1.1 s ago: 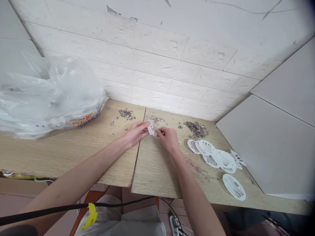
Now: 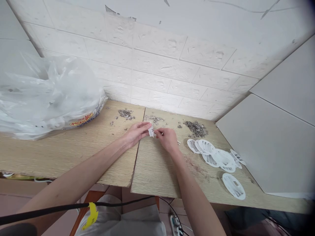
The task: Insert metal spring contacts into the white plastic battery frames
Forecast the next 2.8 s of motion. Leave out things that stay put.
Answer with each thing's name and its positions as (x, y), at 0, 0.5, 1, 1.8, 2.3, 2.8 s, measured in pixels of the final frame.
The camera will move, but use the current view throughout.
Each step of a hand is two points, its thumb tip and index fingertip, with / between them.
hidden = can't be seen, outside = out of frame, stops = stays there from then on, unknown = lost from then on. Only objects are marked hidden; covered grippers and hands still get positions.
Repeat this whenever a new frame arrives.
white round plastic battery frame: (151, 130) (152, 128) (152, 133) (150, 138) (152, 145) (152, 144)
left hand: (152, 125)/(152, 124) (151, 124)/(153, 122) (154, 129)/(152, 126) (152, 131)/(150, 132) (151, 139)/(149, 141) (151, 139)/(149, 141)
right hand: (156, 131)/(155, 137) (157, 128)/(155, 133) (156, 128)/(155, 128) (153, 132)/(153, 129) (154, 141)/(156, 142) (154, 141)/(156, 142)

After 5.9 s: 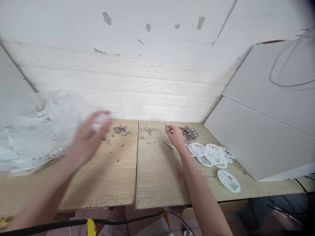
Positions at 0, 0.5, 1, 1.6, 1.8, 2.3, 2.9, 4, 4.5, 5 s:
white round plastic battery frame: (100, 123) (148, 140) (149, 139) (149, 138) (149, 138) (149, 142) (146, 140) (145, 143) stops
thin metal screwdriver: (169, 145) (161, 136) (158, 137) (160, 136) (162, 134) (163, 138) (160, 138) (159, 141) (157, 142) (156, 145)
left hand: (123, 125)/(123, 121) (149, 143)/(150, 129) (148, 143)/(150, 128) (153, 142)/(152, 132) (153, 143)/(150, 130) (153, 140)/(151, 134) (148, 138)/(150, 138) (147, 140)/(151, 140) stops
right hand: (167, 131)/(165, 128) (154, 135)/(153, 134) (154, 135)/(153, 135) (156, 135)/(155, 132) (156, 135)/(155, 132) (156, 135)/(154, 133) (152, 138)/(149, 137) (150, 140)/(148, 141) (148, 142)/(146, 142) (147, 143)/(145, 144)

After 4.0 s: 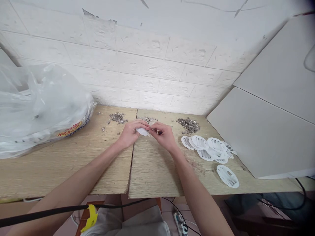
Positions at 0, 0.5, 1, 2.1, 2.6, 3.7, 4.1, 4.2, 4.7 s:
thin metal screwdriver: (157, 131) (156, 132) (154, 135) (162, 125) (160, 126) (158, 130) stops
left hand: (144, 129)/(150, 130) (143, 129)/(150, 130) (143, 130)/(150, 131) (148, 127)/(148, 123) (149, 127)/(149, 124) (151, 131)/(152, 129) stops
right hand: (148, 130)/(146, 130) (145, 131)/(143, 131) (145, 132)/(142, 133) (153, 125)/(153, 124) (152, 127)/(152, 126) (153, 130)/(152, 132) (148, 130)/(150, 131) stops

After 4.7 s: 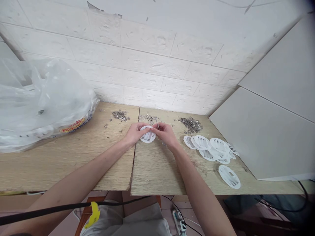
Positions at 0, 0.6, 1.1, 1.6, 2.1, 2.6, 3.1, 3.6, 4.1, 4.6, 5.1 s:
white round plastic battery frame: (148, 134) (152, 126) (147, 125) (148, 125) (148, 128) (149, 125) (146, 129) (150, 124) (147, 138) (147, 142) (147, 142)
thin metal screwdriver: (159, 130) (163, 130) (160, 129) (160, 129) (159, 130) (162, 129) (158, 129) (158, 130) (154, 130) (153, 133) (153, 133)
left hand: (154, 128)/(152, 128) (152, 124)/(154, 120) (148, 119)/(149, 121) (149, 120)/(150, 123) (151, 123)/(152, 124) (148, 119)/(150, 122) (152, 125)/(149, 123) (151, 127)/(149, 127) (149, 134)/(148, 134) (147, 138)/(147, 140) (147, 138)/(147, 140)
right hand: (150, 128)/(152, 130) (156, 123)/(156, 123) (155, 127)/(151, 128) (155, 126)/(153, 128) (154, 128)/(152, 130) (156, 126)/(154, 128) (152, 126)/(153, 127) (153, 126)/(151, 125) (150, 134)/(150, 133) (150, 139)/(150, 138) (150, 139)/(151, 137)

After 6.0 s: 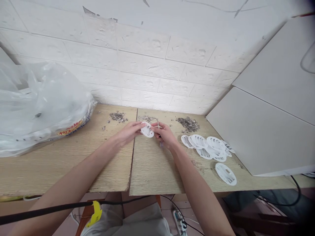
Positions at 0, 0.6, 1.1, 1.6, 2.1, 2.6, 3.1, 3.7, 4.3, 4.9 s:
white round plastic battery frame: (147, 130) (146, 126) (147, 128) (147, 130) (147, 128) (146, 127) (146, 127) (146, 126) (139, 124) (144, 128)
thin metal screwdriver: (159, 132) (158, 131) (157, 132) (155, 133) (156, 131) (156, 131) (160, 128) (161, 126) (161, 125) (157, 126)
left hand: (148, 125)/(150, 127) (145, 122)/(149, 123) (147, 123)/(149, 125) (151, 128)/(150, 125) (149, 124)/(150, 124) (145, 121)/(148, 124) (146, 122)/(148, 124) (145, 119)/(148, 123) (134, 117)/(139, 120) (141, 121)/(146, 123)
right hand: (150, 128)/(152, 127) (152, 128)/(151, 133) (151, 130)/(151, 135) (151, 131)/(151, 137) (152, 131)/(151, 137) (153, 131)/(149, 131) (158, 128)/(153, 128) (159, 124)/(155, 125) (158, 124)/(155, 127) (149, 125)/(151, 129)

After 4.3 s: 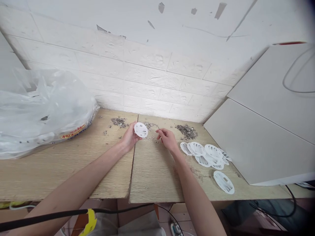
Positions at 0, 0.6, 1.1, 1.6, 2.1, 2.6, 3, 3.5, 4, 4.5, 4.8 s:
white round plastic battery frame: (141, 130) (146, 134) (146, 130) (144, 131) (145, 131) (145, 130) (145, 132) (146, 135) stops
thin metal screwdriver: (161, 132) (157, 133) (156, 137) (153, 143) (153, 143) (155, 144) (153, 144) (152, 142) (153, 145) (161, 134) (158, 133)
left hand: (136, 122)/(141, 126) (143, 127)/(147, 129) (146, 131)/(144, 128) (146, 132)/(147, 131) (146, 133)/(148, 132) (147, 133)/(147, 128) (146, 134)/(146, 132) (147, 135)/(146, 136) (148, 135)/(148, 135) (148, 129)/(146, 128) (148, 130)/(146, 129)
right hand: (158, 131)/(156, 133) (151, 131)/(152, 135) (152, 133)/(149, 132) (150, 134)/(147, 133) (151, 133)/(147, 132) (151, 134)/(148, 133) (151, 134)/(148, 132) (152, 134)/(149, 132) (153, 135)/(151, 135) (153, 130)/(152, 127) (151, 130)/(149, 129)

